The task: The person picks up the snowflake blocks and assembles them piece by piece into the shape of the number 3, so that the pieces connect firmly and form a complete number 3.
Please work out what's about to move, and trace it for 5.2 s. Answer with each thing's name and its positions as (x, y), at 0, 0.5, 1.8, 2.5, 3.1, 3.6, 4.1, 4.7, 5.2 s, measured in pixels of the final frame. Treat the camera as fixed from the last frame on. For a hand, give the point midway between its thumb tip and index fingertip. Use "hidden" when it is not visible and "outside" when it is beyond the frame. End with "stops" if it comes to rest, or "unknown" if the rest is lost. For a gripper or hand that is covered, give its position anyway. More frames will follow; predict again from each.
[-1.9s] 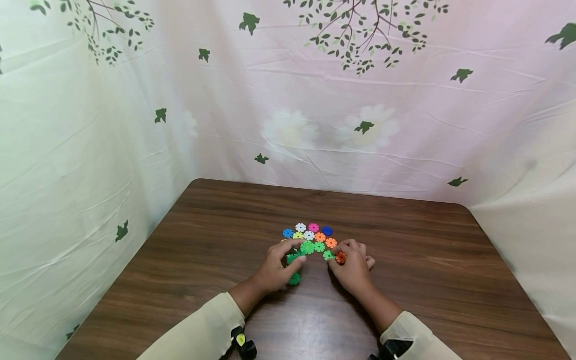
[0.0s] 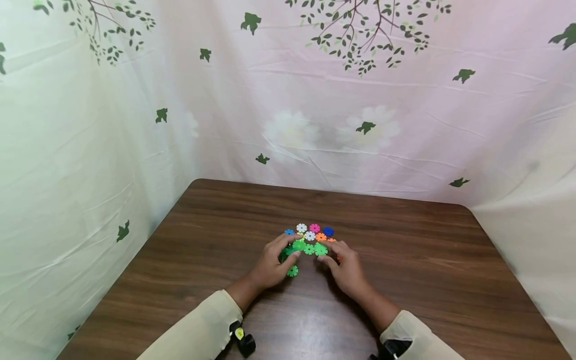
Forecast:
green snowflake block chain: (289, 250) (289, 251) (296, 251) (299, 250) (300, 251) (292, 247) (287, 239) stops
light green snowflake block: (321, 251) (317, 248) (313, 249) (313, 250) (312, 251) (307, 248) (298, 239) hidden hidden
left hand: (305, 247) (306, 247) (309, 248) (309, 248) (310, 249) (304, 246) (294, 240) stops
right hand: (324, 252) (318, 249) (313, 250) (313, 251) (312, 251) (310, 251) (306, 259) (301, 271) (297, 275)

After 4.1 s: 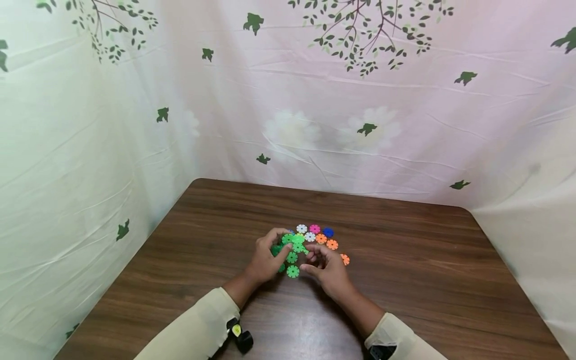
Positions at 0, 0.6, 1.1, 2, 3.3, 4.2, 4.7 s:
green snowflake block chain: (287, 240) (284, 239) (283, 238) (283, 242) (285, 252) stops
light green snowflake block: (292, 271) (292, 271) (293, 270) (297, 271) (306, 251) stops
left hand: (295, 241) (295, 239) (295, 238) (297, 243) (301, 253) (304, 252) (306, 254)
right hand: (306, 260) (301, 272) (297, 276) (300, 276) (311, 257) stops

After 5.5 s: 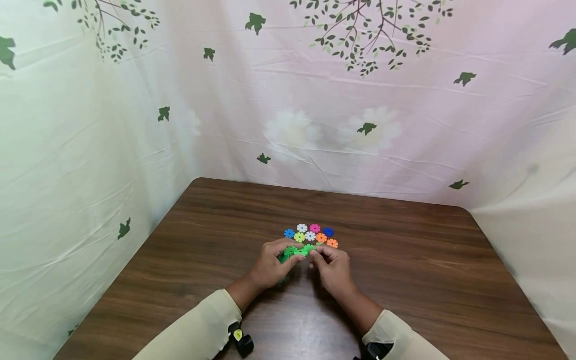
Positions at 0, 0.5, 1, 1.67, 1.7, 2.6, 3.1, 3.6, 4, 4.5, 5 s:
green snowflake block chain: (290, 253) (284, 246) (280, 244) (280, 243) (280, 243) (280, 242) (281, 243) (281, 242) (283, 244) stops
light green snowflake block: (309, 250) (304, 244) (297, 239) (293, 235) (293, 235) (292, 234) (292, 235) (293, 234) (295, 236) stops
left hand: (309, 255) (301, 248) (297, 240) (296, 235) (296, 235) (294, 235) (294, 233) (295, 234) (298, 236) (298, 238) (301, 240)
right hand: (313, 255) (315, 247) (315, 248) (314, 247) (314, 247) (312, 253) (312, 243) stops

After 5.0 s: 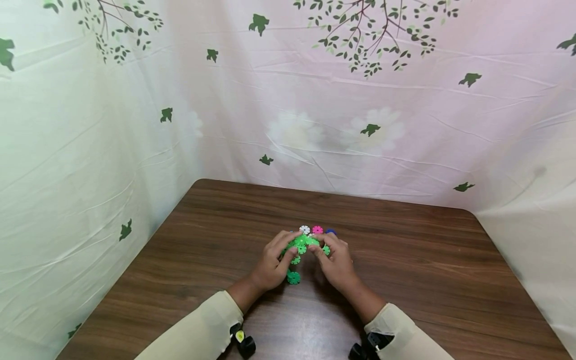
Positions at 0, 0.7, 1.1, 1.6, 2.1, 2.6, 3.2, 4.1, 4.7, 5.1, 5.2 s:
light green snowflake block: (312, 242) (312, 242) (307, 242) (302, 239) (301, 239) (300, 239) (299, 240) hidden hidden hidden hidden
light green snowflake block: (327, 250) (327, 250) (327, 250) (325, 250) (324, 250) (323, 250) (324, 250) (319, 243) (315, 241) stops
right hand: (312, 246) (311, 245) (315, 244) (324, 243) (327, 250) (327, 253) (328, 253) (323, 250) (320, 248) stops

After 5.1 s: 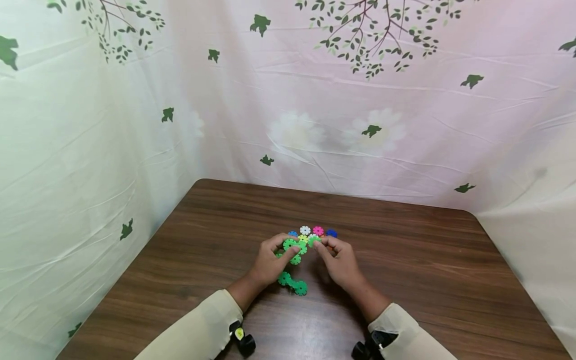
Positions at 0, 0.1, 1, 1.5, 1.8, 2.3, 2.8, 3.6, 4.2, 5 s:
light green snowflake block: (313, 240) (313, 240) (311, 240) (310, 243) (309, 242) (302, 238) (301, 238) (294, 233) stops
left hand: (303, 247) (304, 247) (306, 250) (307, 252) (305, 249) (299, 244) (299, 244) (294, 236) stops
right hand: (318, 248) (318, 248) (315, 252) (315, 255) (314, 252) (317, 246) (314, 247) (307, 253) stops

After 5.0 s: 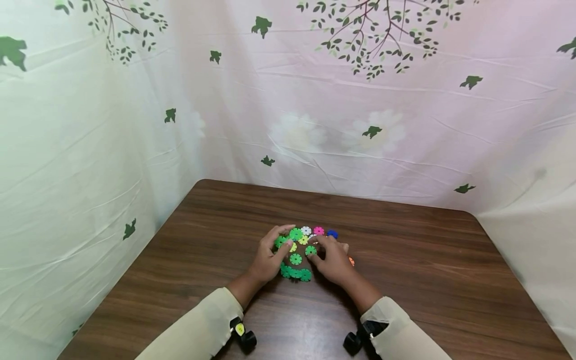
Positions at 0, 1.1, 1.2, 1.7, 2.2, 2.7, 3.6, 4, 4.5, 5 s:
light green snowflake block: (311, 251) (312, 236) (311, 236) (310, 238) (307, 240) (308, 242) (299, 237) stops
right hand: (312, 252) (312, 239) (312, 239) (311, 240) (308, 241) (308, 241) (311, 243) (308, 252) (302, 259) (302, 260)

